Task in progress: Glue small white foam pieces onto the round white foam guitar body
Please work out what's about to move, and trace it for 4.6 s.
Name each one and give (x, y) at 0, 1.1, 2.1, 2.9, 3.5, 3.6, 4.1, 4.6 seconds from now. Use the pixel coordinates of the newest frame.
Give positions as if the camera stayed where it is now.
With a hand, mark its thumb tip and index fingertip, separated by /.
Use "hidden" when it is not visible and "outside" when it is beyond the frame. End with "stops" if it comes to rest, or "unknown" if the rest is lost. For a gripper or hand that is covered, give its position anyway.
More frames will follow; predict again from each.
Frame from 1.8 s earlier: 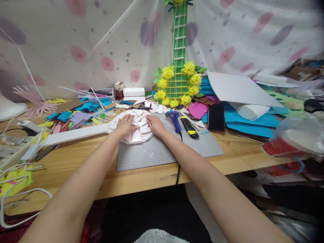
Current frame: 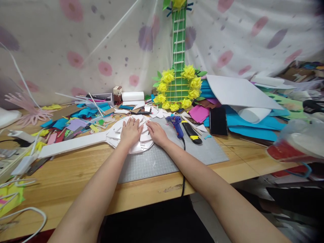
blue hot glue gun: (177, 124) (177, 124) (177, 124) (177, 124) (178, 117) (176, 115) (163, 123) (162, 122)
small triangular white foam piece: hidden hidden (146, 111) (129, 117) (130, 120) (134, 121) (139, 126) (140, 126)
right hand: (148, 128)/(144, 124) (148, 117)/(147, 115) (151, 113)/(147, 108) (165, 100)/(165, 96) (171, 119)/(173, 120) (172, 118)/(169, 119) (158, 125)/(160, 132) (157, 125)/(160, 131)

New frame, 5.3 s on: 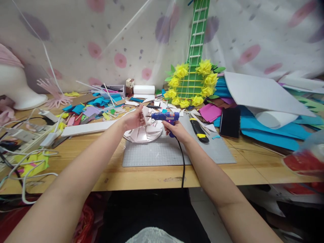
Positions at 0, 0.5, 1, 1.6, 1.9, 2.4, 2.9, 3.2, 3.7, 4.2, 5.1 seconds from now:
blue hot glue gun: (167, 117) (166, 120) (168, 117) (169, 116) (169, 117) (181, 115) stops
small triangular white foam piece: (145, 114) (143, 112) (145, 116) (147, 119) (145, 117) (143, 120) (144, 122) (145, 122) (143, 124) (145, 125) hidden
left hand: (143, 103)/(148, 112) (139, 100)/(145, 110) (144, 105)/(148, 113) (147, 107)/(151, 115) (145, 105)/(148, 114) (149, 124)/(140, 122) (152, 125)/(142, 124) (150, 125)/(142, 124) (148, 134)/(139, 127) (149, 135)/(141, 128) (151, 121)/(144, 112)
right hand: (162, 121)/(165, 127) (160, 124)/(166, 130) (163, 120)/(168, 127) (163, 120)/(167, 125) (165, 121)/(167, 127) (177, 114)/(175, 120) (175, 115)/(174, 121) stops

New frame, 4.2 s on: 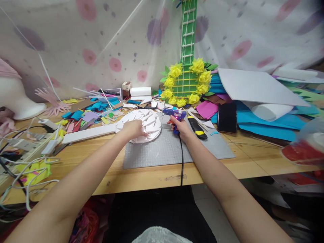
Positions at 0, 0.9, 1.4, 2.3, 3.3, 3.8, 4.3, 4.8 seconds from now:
blue hot glue gun: (175, 115) (175, 115) (180, 115) (179, 115) (180, 114) (182, 114) (185, 111) (185, 109)
left hand: (148, 136)/(140, 129) (149, 122)/(142, 114) unknown
right hand: (170, 116)/(170, 120) (170, 115)/(170, 120) (177, 112)/(177, 118) (177, 112)/(176, 118) (176, 112)/(176, 118) (178, 112)/(179, 117) stops

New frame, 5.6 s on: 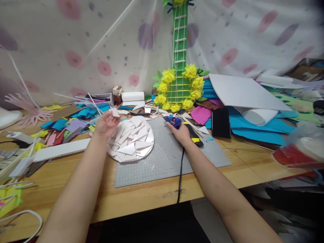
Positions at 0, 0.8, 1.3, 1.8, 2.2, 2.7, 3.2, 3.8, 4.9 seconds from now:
blue hot glue gun: (174, 122) (166, 121) (166, 121) (166, 121) (166, 121) (171, 127) (173, 118) (158, 124) (159, 123)
small four-sided white foam piece: (115, 113) (77, 130) (74, 127) (96, 124) (79, 125) (93, 120) (123, 123) (134, 118) (138, 123)
slim black craft tool: (139, 112) (139, 112) (138, 108) (135, 106) (120, 115) stops
left hand: (112, 113)/(111, 110) (72, 124)/(73, 120) (70, 121)/(72, 124) (98, 123)/(98, 123) (70, 118)/(82, 113) (86, 113)/(97, 111) (119, 117)/(127, 116) (130, 115)/(134, 113) (135, 118)/(138, 115)
right hand: (168, 123)/(171, 124) (141, 112)/(140, 110) (144, 113)/(144, 111) (138, 110)/(138, 108) (124, 117)/(120, 113) (169, 119)/(172, 108) (167, 119)/(169, 121) (152, 126)/(156, 131) (154, 124)/(159, 130)

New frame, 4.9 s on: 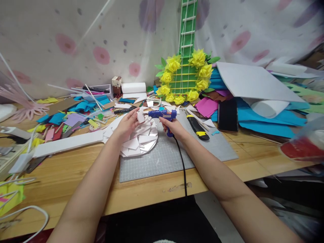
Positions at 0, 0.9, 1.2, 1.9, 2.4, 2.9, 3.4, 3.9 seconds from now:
small four-sided white foam piece: (141, 116) (142, 118) (141, 118) (139, 115) (137, 116) (140, 117) (139, 116) (132, 112)
left hand: (138, 112)/(140, 109) (139, 113)/(141, 109) (138, 112)/(140, 109) (136, 110)/(139, 109) (134, 110)/(137, 108) (137, 111)/(140, 109) (136, 110)/(139, 109) (130, 107)/(131, 104)

